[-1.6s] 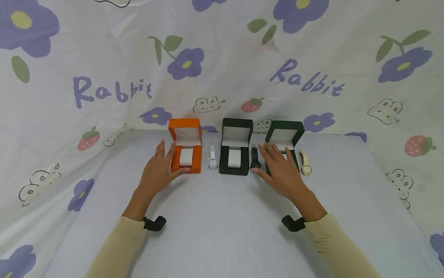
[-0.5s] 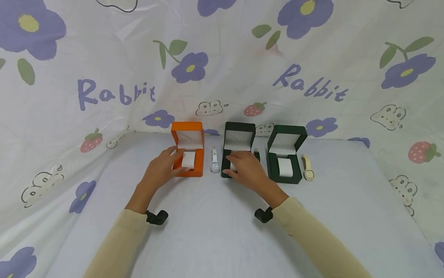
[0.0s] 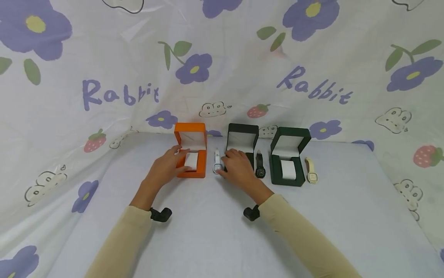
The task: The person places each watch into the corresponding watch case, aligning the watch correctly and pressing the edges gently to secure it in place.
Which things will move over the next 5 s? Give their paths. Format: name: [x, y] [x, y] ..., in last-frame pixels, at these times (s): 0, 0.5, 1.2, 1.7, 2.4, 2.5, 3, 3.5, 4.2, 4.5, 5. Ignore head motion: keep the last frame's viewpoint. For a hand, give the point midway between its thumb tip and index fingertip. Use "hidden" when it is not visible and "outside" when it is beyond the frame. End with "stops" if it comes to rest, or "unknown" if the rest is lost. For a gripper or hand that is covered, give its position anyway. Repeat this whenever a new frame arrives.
white wristwatch: [217, 168] [217, 167] [216, 166] [215, 166] [223, 163] [224, 163] [230, 163] [238, 160] [249, 159] stops
white watch cushion: [191, 161] [192, 161] [192, 162] [191, 162] [191, 162] [191, 162] [191, 161] [191, 160] [206, 160] [214, 161] [230, 165]
left hand: [197, 159] [199, 160] [197, 162] [197, 162] [199, 161] [199, 161] [199, 160] [199, 158] [211, 158] [218, 158] [232, 162]
right hand: [224, 164] [224, 166] [222, 168] [220, 163] [224, 160] [225, 160] [230, 159] [237, 157] [247, 155] stops

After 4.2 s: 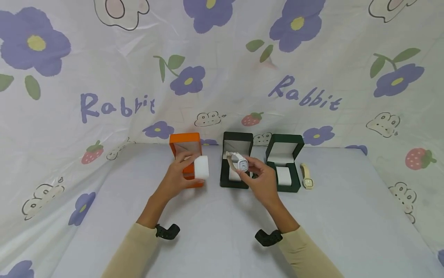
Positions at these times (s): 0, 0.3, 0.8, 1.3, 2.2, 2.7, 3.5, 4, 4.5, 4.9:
white watch cushion: [201, 168] [209, 168] [225, 171] [229, 172] [229, 171] [228, 170] [227, 169] [228, 170] [233, 174] [235, 175]
left hand: [207, 165] [214, 165] [227, 169] [231, 170] [231, 168] [230, 167] [230, 166] [230, 167] [234, 170] [234, 171]
right hand: [242, 162] [244, 161] [244, 163] [242, 166] [242, 167] [241, 167] [241, 168] [244, 168] [244, 171] [244, 172]

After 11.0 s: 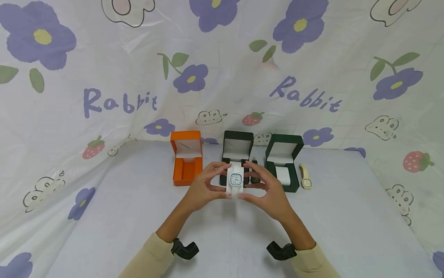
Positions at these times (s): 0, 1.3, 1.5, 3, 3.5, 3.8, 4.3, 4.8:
white wristwatch: [236, 179] [223, 177] [222, 177] [196, 168] [193, 166] [190, 164] stops
white watch cushion: [235, 180] [222, 179] [220, 179] [196, 173] [193, 170] [190, 169] stops
left hand: [234, 176] [223, 174] [221, 174] [199, 169] [196, 166] [194, 166] stops
right hand: [243, 176] [231, 176] [229, 175] [206, 168] [203, 166] [201, 165] stops

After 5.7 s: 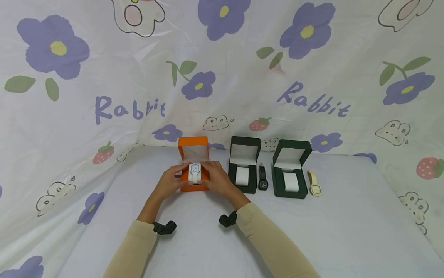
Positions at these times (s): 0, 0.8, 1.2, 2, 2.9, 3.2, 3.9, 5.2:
orange watch case: [194, 164] [194, 164] [194, 164] [197, 166] [195, 172] stops
right hand: [205, 169] [205, 167] [214, 147] [210, 145] [206, 155] [206, 157] [206, 161] [206, 169]

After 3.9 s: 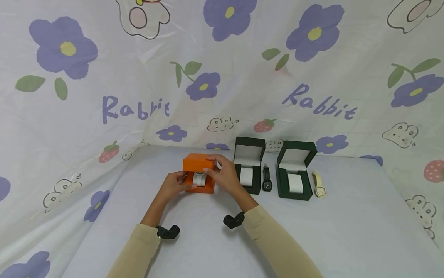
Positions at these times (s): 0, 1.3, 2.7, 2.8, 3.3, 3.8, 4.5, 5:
left hand: [200, 174] [200, 175] [199, 177] [199, 177] [199, 177] [197, 173] [201, 165] [215, 165]
right hand: [210, 161] [210, 170] [210, 175] [211, 175] [211, 175] [214, 177] [232, 174] [249, 172]

